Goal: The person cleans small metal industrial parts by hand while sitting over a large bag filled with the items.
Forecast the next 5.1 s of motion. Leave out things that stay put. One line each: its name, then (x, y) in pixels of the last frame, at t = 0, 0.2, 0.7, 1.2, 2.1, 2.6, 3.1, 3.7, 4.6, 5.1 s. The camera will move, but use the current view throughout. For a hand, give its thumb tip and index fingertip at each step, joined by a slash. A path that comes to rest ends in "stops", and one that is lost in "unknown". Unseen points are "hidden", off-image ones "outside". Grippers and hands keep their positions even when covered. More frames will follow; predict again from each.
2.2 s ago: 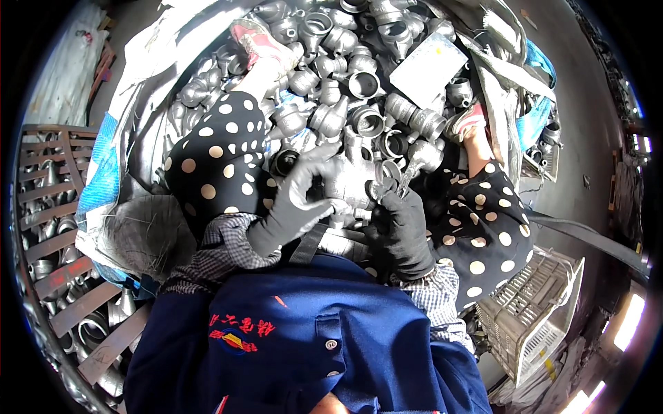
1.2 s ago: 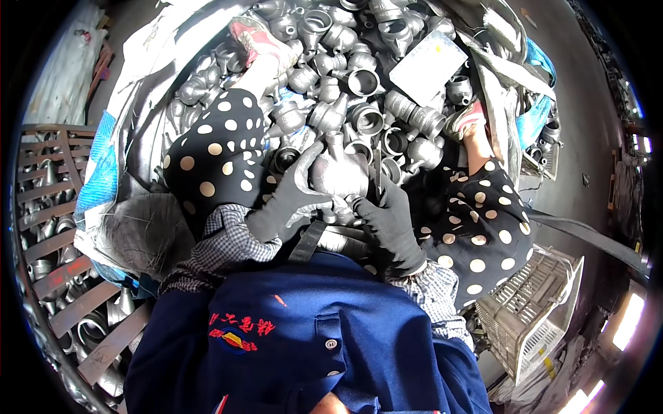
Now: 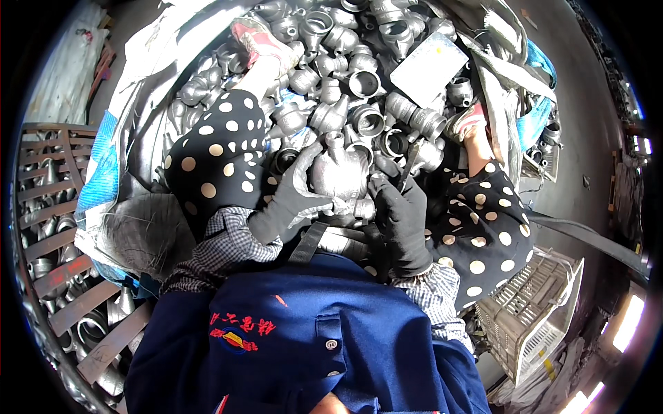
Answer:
silver cast metal housing with spout: (339, 173) (338, 171) (326, 161) (325, 162) (327, 162) (336, 170) (341, 180) (337, 171) (339, 171) (332, 160)
thin flat metal hand file: (408, 171) (399, 168) (356, 171) (350, 173) (353, 180) (396, 163) (385, 165) (381, 176) (402, 168) (371, 187)
left hand: (335, 202)/(321, 145) (337, 204)/(321, 140) (336, 190)/(309, 132) (335, 190)/(309, 133) (336, 190)/(308, 133) (338, 201)/(317, 144) (344, 204)/(335, 154) (332, 197)/(318, 147) (337, 199)/(323, 143) (324, 178)/(314, 134)
right hand: (378, 174)/(377, 160) (371, 180)/(370, 167) (373, 221)/(372, 183) (364, 221)/(360, 183) (368, 215)/(364, 189) (375, 182)/(377, 164) (364, 175)/(362, 189) (356, 198)/(350, 181) (377, 177)/(379, 154) (353, 199)/(349, 194)

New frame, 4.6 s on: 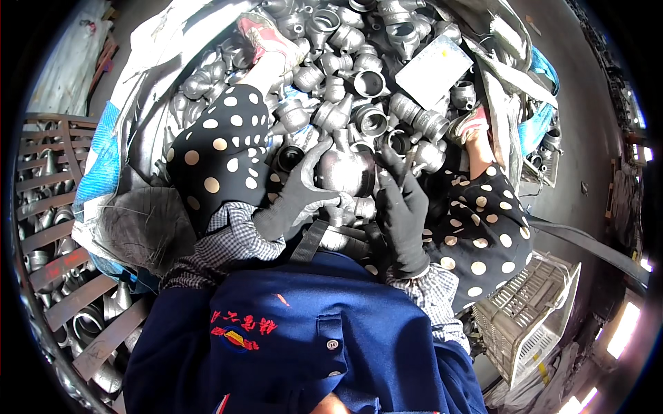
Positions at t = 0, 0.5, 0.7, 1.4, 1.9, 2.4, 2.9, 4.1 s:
silver cast metal housing with spout: (344, 170) (338, 159) (344, 155) (344, 210) (340, 155) (332, 146) (332, 145) (333, 155)
thin flat metal hand file: (407, 169) (376, 187) (379, 186) (401, 185) (378, 159) (356, 165) (350, 167) (358, 177)
left hand: (341, 197)/(328, 142) (329, 176)/(319, 132) (331, 181)/(320, 131) (343, 194)/(350, 196) (315, 147)/(331, 144) (310, 144)/(320, 138) (309, 144)/(319, 137) (313, 149)/(322, 141)
right hand: (382, 177)/(385, 154) (358, 198)/(353, 193) (353, 196)/(347, 191) (381, 211)/(371, 207) (385, 193)/(383, 169) (378, 200)/(369, 170) (369, 198)/(360, 174) (375, 200)/(369, 180)

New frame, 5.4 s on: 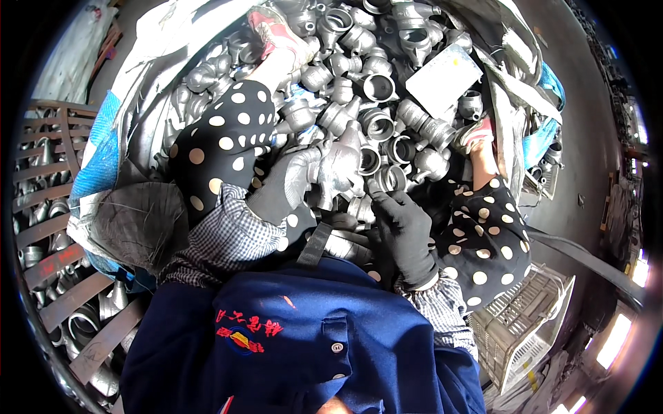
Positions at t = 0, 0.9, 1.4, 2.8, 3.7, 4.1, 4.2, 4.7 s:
silver cast metal housing with spout: (340, 165) (346, 168) (354, 168) (361, 163) (346, 153) (343, 150) (343, 151) (355, 155)
thin flat metal hand file: (363, 183) (384, 167) (381, 162) (412, 155) (380, 171) (385, 172) (379, 173) (398, 160)
left hand: (318, 152)/(331, 150) (324, 149)/(339, 144) (326, 165)/(333, 157) (344, 183)/(352, 171) (320, 147)/(332, 143) (316, 149)/(326, 143) (319, 152)/(329, 143) (343, 181)/(350, 162)
right hand: (379, 211)/(375, 195) (359, 192)/(386, 158) (354, 185)/(379, 152) (390, 174)/(390, 149) (377, 192)/(366, 184) (373, 186)/(359, 177) (368, 196)/(354, 190) (388, 172)/(370, 172)

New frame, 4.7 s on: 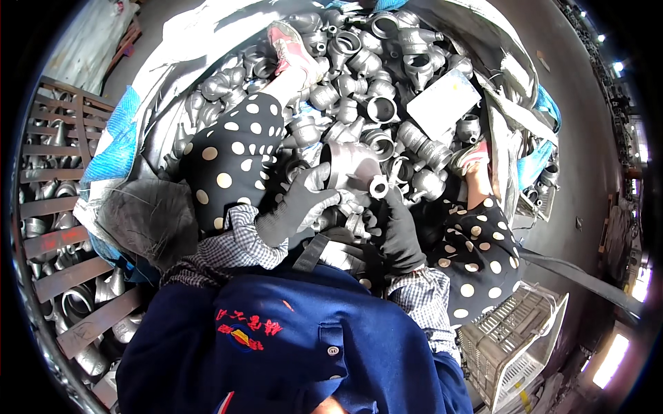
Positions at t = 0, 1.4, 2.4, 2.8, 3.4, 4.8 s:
silver cast metal housing with spout: (354, 170) (339, 154) (341, 159) (340, 158) (340, 159) (350, 205)
thin flat metal hand file: (394, 176) (346, 180) (347, 188) (350, 178) (349, 188) (372, 192)
left hand: (341, 193)/(349, 176) (333, 178)/(352, 137) (324, 181)/(341, 150) (331, 178)/(351, 142) (335, 183)/(359, 142) (327, 214)/(341, 198)
right hand: (384, 187)/(367, 187) (367, 224)/(359, 191) (368, 220)/(361, 194) (367, 218)/(356, 185) (365, 216)/(360, 198) (394, 219)/(382, 191)

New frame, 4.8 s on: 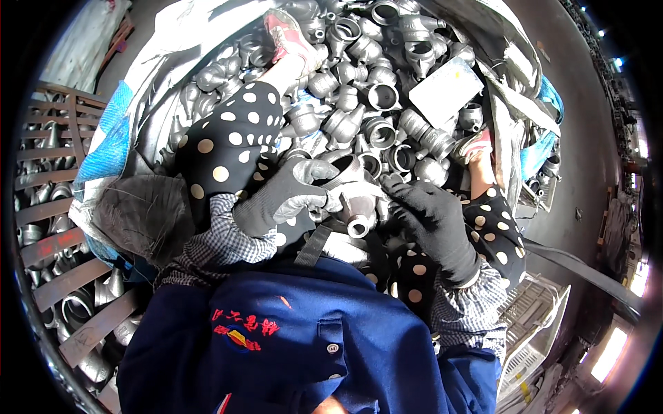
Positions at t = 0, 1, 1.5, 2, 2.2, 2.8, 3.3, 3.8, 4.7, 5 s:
silver cast metal housing with spout: (354, 196) (357, 201) (358, 203) (357, 200) (357, 200) (358, 196) (363, 177) (364, 195) (371, 182) (368, 180)
thin flat metal hand file: (377, 182) (379, 191) (383, 184) (377, 189) (384, 191) (379, 193) (397, 180) (413, 208) (429, 198) (430, 192)
left hand: (330, 206)/(345, 188) (331, 206)/(348, 193) (335, 207)/(348, 191) (334, 206)/(347, 193) (333, 208)/(348, 193) (336, 205)/(346, 194) (354, 198)/(362, 181) (347, 221)/(375, 170) (354, 202)/(359, 167) (360, 191)/(365, 171)
right hand: (400, 210)/(388, 181) (409, 214)/(393, 191) (404, 207)/(393, 185) (400, 213)/(391, 191) (404, 213)/(395, 191) (399, 209)/(398, 199) (374, 218)/(398, 166) (381, 215)/(385, 192) (388, 198)/(399, 182) (396, 202)/(399, 178)

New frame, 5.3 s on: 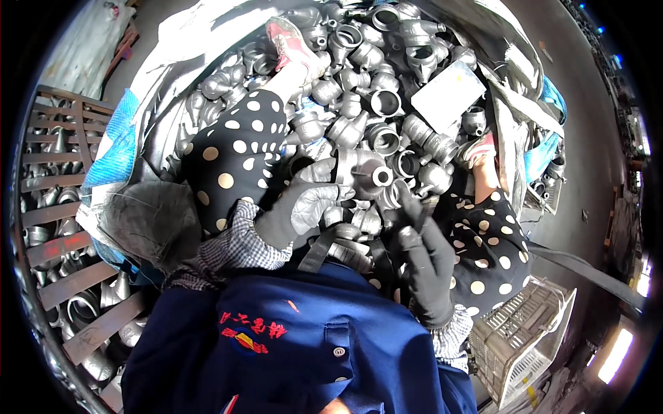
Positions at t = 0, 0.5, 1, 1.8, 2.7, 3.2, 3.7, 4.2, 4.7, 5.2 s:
silver cast metal housing with spout: (362, 174) (356, 167) (355, 168) (355, 169) (352, 162) stops
thin flat metal hand file: (400, 195) (357, 199) (351, 196) (354, 198) (357, 191) (348, 182) (357, 192) (356, 197) (355, 190) (359, 185)
left hand: (341, 189)/(354, 163) (328, 191)/(339, 160) (329, 189)/(344, 162) (329, 192)/(347, 162) (327, 186)/(345, 159) (335, 183)/(356, 150) (338, 185)/(357, 145) (348, 181)/(370, 146) (346, 186)/(365, 142) (338, 186)/(352, 151)
right hand: (405, 233)/(401, 204) (368, 228)/(364, 204) (367, 225)/(359, 212) (369, 221)/(360, 209) (364, 216)/(366, 190) (363, 228)/(354, 192) (376, 224)/(370, 199) (375, 226)/(363, 202) (376, 222)/(367, 197) (379, 225)/(371, 192)

